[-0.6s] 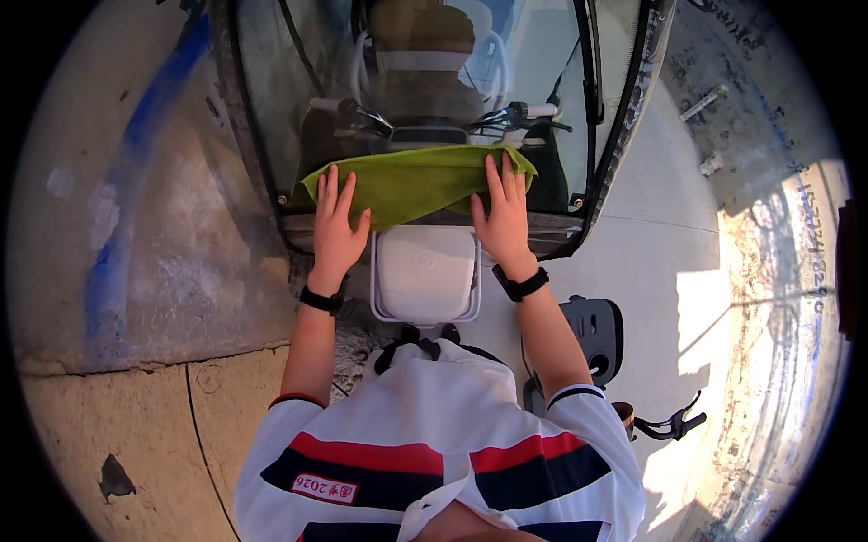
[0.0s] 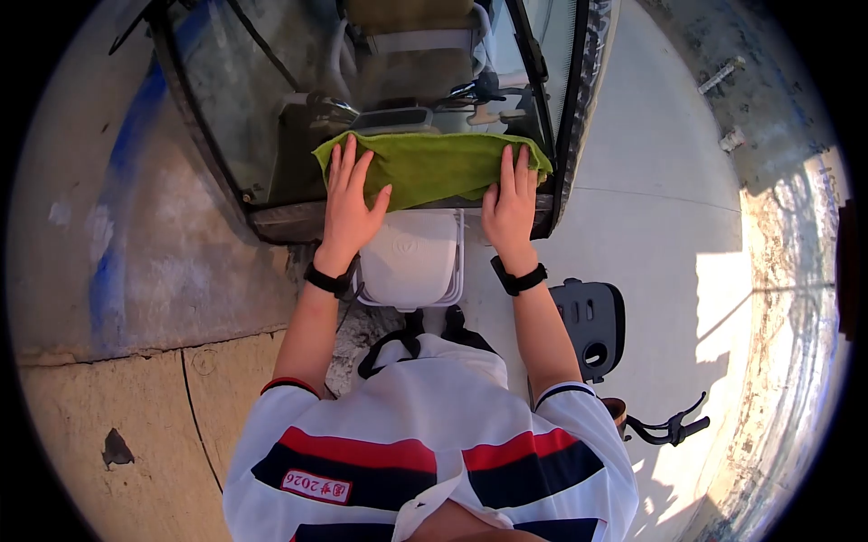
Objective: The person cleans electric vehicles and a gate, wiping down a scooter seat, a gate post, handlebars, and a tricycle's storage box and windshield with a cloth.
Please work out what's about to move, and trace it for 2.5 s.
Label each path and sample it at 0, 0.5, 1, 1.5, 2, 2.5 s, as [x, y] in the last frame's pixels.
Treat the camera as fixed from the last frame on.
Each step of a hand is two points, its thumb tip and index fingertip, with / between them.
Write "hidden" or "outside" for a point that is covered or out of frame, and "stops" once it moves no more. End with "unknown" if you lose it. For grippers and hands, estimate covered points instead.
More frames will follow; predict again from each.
green cleaning cloth: [431, 167] [414, 158] [322, 150] [324, 152] [401, 156] [417, 178]
left hand: [385, 186]/[372, 152] [361, 171]/[350, 136] [287, 178]/[261, 160] [299, 176]/[267, 158] [361, 188]/[344, 152] [394, 212]/[383, 176]
right hand: [497, 185]/[510, 147] [476, 167]/[504, 130] [354, 146]/[351, 99] [343, 138]/[358, 93] [451, 153]/[492, 127] [447, 192]/[468, 161]

